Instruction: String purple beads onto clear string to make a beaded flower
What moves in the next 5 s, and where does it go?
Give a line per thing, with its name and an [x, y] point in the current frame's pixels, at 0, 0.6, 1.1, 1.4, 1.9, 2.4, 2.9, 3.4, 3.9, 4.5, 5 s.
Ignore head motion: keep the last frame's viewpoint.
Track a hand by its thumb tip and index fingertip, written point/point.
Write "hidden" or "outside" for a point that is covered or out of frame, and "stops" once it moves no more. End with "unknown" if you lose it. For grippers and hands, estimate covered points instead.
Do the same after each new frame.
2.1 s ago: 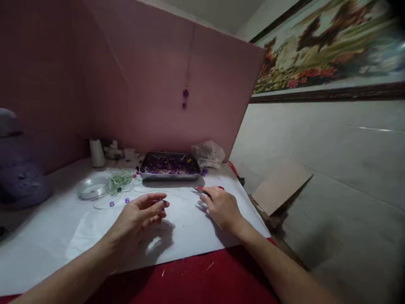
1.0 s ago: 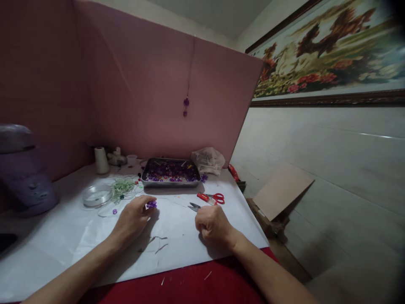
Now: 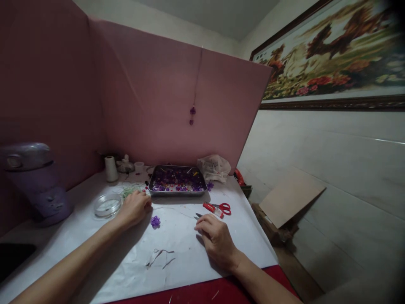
thin clear string: [184, 215] [177, 194] [187, 208] [191, 218] [170, 239] [168, 242] [170, 243] [172, 243] stops
left hand: [150, 206]/[150, 210] [184, 193]/[175, 198] [167, 216]/[162, 225] [166, 228]/[158, 241] [170, 238]/[167, 237] [175, 244]/[167, 239] [176, 242]/[171, 235] [177, 246]/[172, 239] [176, 247]/[171, 243] [175, 241]/[170, 255] [177, 246]/[170, 252]
right hand: [203, 231]/[194, 232] [171, 205]/[172, 197] [209, 197]/[213, 202] [225, 200]/[221, 198] [172, 249]/[170, 240] [168, 243]/[170, 246] [172, 244]/[172, 246] [172, 241]/[173, 246] [174, 244]/[175, 248] [175, 243]/[177, 248] [175, 245]/[178, 245]

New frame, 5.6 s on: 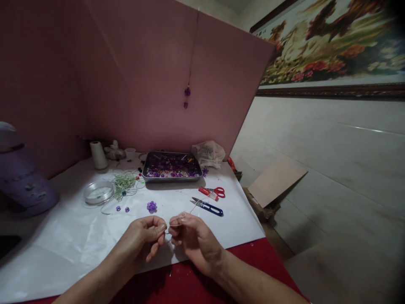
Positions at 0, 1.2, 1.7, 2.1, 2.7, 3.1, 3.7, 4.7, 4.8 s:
thin clear string: [168, 226] [174, 221] [172, 230] [174, 234] [195, 224] [170, 232] [174, 231] [177, 232] [178, 231]
left hand: [171, 226]/[164, 232] [173, 226]/[166, 231] [176, 230]/[169, 238] [177, 234]/[170, 242] [171, 230]/[163, 238] [171, 227]/[165, 234] [172, 231]/[167, 236] [177, 229]/[170, 240] [178, 231]/[169, 243]
right hand: [182, 221]/[180, 224] [182, 213]/[179, 217] [175, 223]/[174, 230] [176, 227]/[177, 235] [227, 177]/[227, 179] [170, 233]/[175, 228] [176, 225]/[183, 232] [179, 226]/[185, 233] [183, 223]/[188, 229]

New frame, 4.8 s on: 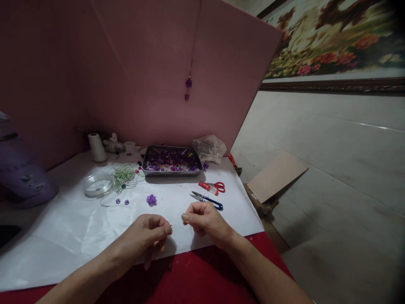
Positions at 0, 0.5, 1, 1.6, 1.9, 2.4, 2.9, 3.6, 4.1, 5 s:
thin clear string: [177, 224] [176, 223] [174, 228] [172, 232] [173, 226] [173, 224] [174, 236] [174, 227] [174, 237] [173, 225]
left hand: [177, 224]/[169, 236] [175, 220]/[175, 219] [180, 232]/[175, 233] [176, 231]/[171, 237] [177, 225]/[168, 232] [171, 216]/[161, 225] [170, 223]/[159, 231] [170, 221]/[155, 232] [173, 225]/[163, 235] [172, 222]/[165, 231]
right hand: [182, 216]/[188, 222] [178, 224]/[183, 230] [175, 226]/[181, 236] [174, 232]/[178, 239] [177, 227]/[176, 224] [178, 232]/[178, 235] [184, 267]/[178, 275] [177, 248]/[170, 261] [180, 246]/[182, 211] [176, 227]/[176, 230]

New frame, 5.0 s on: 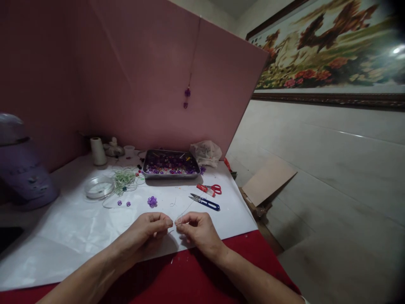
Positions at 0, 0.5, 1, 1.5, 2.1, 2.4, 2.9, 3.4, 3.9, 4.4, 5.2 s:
left hand: [174, 219]/[167, 229] [175, 220]/[168, 230] [180, 221]/[173, 230] [183, 224]/[182, 227] [178, 217]/[173, 226] [180, 219]/[173, 228] [181, 217]/[173, 226] [180, 220]/[177, 226] [177, 217]/[171, 226] [175, 215]/[170, 226] [180, 221]/[171, 231]
right hand: [177, 225]/[177, 228] [173, 225]/[177, 228] [175, 222]/[179, 218] [175, 228]/[174, 210] [177, 222]/[180, 214] [179, 222]/[178, 221] [183, 217]/[179, 217] [180, 221]/[180, 229] [184, 216]/[180, 217] [176, 224]/[173, 222] [179, 219]/[176, 221]

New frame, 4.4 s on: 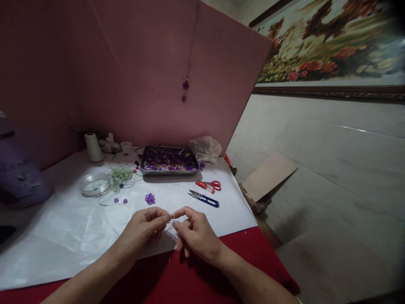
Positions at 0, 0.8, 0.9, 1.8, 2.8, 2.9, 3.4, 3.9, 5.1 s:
thin clear string: [171, 220] [173, 219] [172, 219] [172, 218] [163, 223] [166, 220] [166, 230] [173, 236] [169, 227]
left hand: [172, 213]/[167, 224] [177, 219]/[167, 229] [175, 217]/[166, 226] [174, 215]/[166, 225] [164, 206]/[164, 210] [165, 207]/[164, 210] [163, 206]/[163, 217] [165, 208]/[164, 216] [171, 217]/[170, 225]
right hand: [174, 222]/[170, 220] [177, 216]/[173, 219] [176, 215]/[172, 216] [173, 217]/[166, 212] [168, 229]/[166, 229] [163, 235]/[163, 235] [168, 259]/[171, 272] [223, 222]/[209, 226] [176, 223]/[170, 220]

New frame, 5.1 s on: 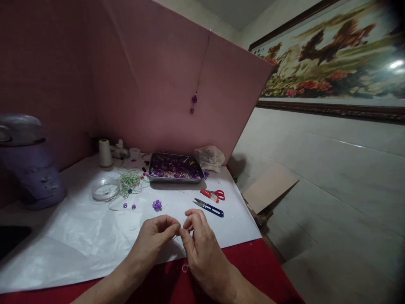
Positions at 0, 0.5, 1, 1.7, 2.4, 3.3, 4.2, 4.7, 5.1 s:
thin clear string: [180, 233] [183, 229] [182, 228] [184, 214] [185, 207] [175, 224] [178, 228] [184, 235] [186, 235]
left hand: [181, 223]/[181, 231] [186, 225]/[184, 231] [182, 221]/[181, 230] [182, 219]/[179, 228] [186, 225]/[182, 236] [177, 216]/[173, 222] [178, 215]/[176, 223] [186, 222]/[181, 230] [189, 226]/[182, 233]
right hand: [187, 229]/[181, 227] [190, 228]/[177, 229] [188, 222]/[184, 224] [201, 185]/[201, 190] [201, 159]/[203, 162] [175, 225]/[177, 230] [181, 232]/[182, 238] [189, 209]/[190, 219] [192, 203]/[193, 212]

